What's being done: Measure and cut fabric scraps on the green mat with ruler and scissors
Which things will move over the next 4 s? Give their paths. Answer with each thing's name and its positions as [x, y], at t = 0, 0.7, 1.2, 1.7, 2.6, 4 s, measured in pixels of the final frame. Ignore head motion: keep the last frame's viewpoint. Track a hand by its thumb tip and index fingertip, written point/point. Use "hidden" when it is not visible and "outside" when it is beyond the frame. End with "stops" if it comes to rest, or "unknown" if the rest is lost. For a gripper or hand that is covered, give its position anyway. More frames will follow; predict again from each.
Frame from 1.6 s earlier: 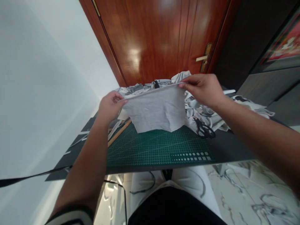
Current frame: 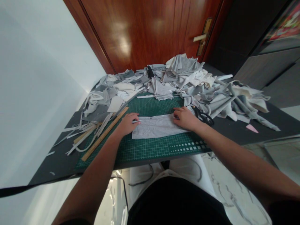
light gray fabric piece with uneven edge: [157, 127] [156, 126] [152, 121] [148, 126] [164, 134] [155, 129]
left hand: [139, 123]/[138, 123] [134, 121]/[128, 121] [113, 114]/[102, 116] [101, 113]/[96, 116] [166, 163]/[165, 142] [141, 136]/[138, 130]
right hand: [174, 119]/[175, 119] [177, 118]/[178, 118] [184, 109]/[186, 106] [185, 126]/[183, 121] [186, 144]/[174, 137] [186, 121]/[186, 122]

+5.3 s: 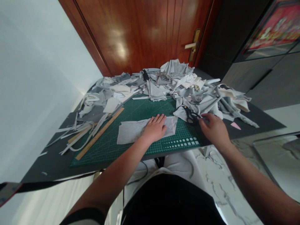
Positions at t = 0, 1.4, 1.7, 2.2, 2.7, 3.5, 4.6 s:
black scissors: [195, 116] [191, 156] [187, 162] [184, 162] [178, 154] stops
left hand: [165, 126]/[166, 117] [161, 133]/[160, 131] [162, 135]/[163, 133] [162, 132]/[162, 132] stops
right hand: [198, 121]/[197, 117] [190, 164]/[191, 171] [189, 174]/[188, 183] [186, 172]/[186, 185] [177, 160]/[179, 174] [174, 159]/[179, 170] [174, 159]/[179, 169]

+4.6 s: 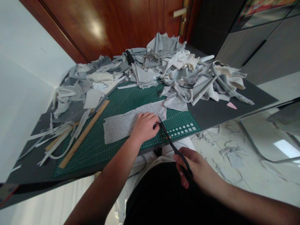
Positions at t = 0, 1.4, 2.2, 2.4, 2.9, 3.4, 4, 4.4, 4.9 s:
black scissors: [175, 150] [172, 144] [170, 139] [169, 138] [167, 133] [166, 131] [164, 127] [163, 125] [161, 123]
right hand: [172, 154]/[178, 161] [167, 147]/[173, 152] [165, 143]/[172, 149] [164, 141]/[171, 148] [163, 137]/[169, 142] [161, 134]/[169, 140] [160, 131]/[167, 137] [159, 129]/[166, 135] [157, 125]/[163, 132]

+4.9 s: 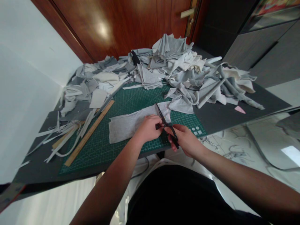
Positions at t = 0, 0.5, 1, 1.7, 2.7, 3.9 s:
light gray fabric piece with uneven edge: [138, 121] [138, 121] [138, 121] [135, 125] [111, 75] [150, 123]
black scissors: [167, 125] [166, 123] [166, 123] [198, 117] [195, 116] [195, 116]
left hand: [161, 127]/[162, 130] [161, 128]/[162, 130] [161, 128]/[161, 130] [163, 128]/[164, 128] [74, 65]/[53, 47] [140, 126]/[138, 126]
right hand: [163, 127]/[168, 134] [161, 125]/[167, 131] [161, 125]/[167, 129] [192, 116]/[197, 118] [122, 76]/[119, 66] [157, 116]/[156, 110]

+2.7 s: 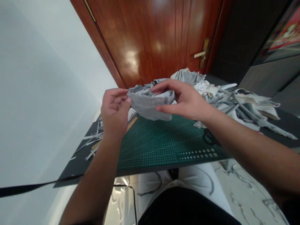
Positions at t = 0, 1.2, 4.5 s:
light gray fabric piece with uneven edge: [150, 106] [167, 138] [180, 76]
left hand: [134, 101]/[129, 94] [158, 139]/[156, 139] [101, 96]/[103, 98]
right hand: [156, 107]/[155, 102] [174, 132]/[173, 126] [179, 80]/[184, 70]

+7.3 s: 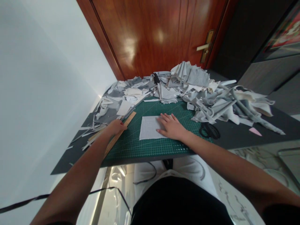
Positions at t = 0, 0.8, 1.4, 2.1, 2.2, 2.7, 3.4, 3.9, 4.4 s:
wooden ruler: [119, 134] [162, 138] [167, 140] [170, 140] stops
pink triangular tailor's chalk: [255, 131] [255, 131] [255, 131] [255, 131] [255, 131] hidden hidden [246, 116] [174, 115]
left hand: [126, 128]/[123, 127] [166, 124]/[167, 122] [164, 126]/[166, 120] [165, 125]/[169, 119] [166, 125]/[168, 119] [166, 125]/[168, 119] [169, 127]/[170, 121] [169, 127]/[170, 121] [167, 126]/[166, 118]
right hand: [158, 131]/[158, 119] [175, 135]/[168, 126] [174, 130]/[169, 126] [167, 154]/[165, 136] [168, 154]/[165, 136] [238, 123]/[238, 122] [244, 129]/[248, 130] [246, 113]/[245, 116] [172, 117]/[172, 118]

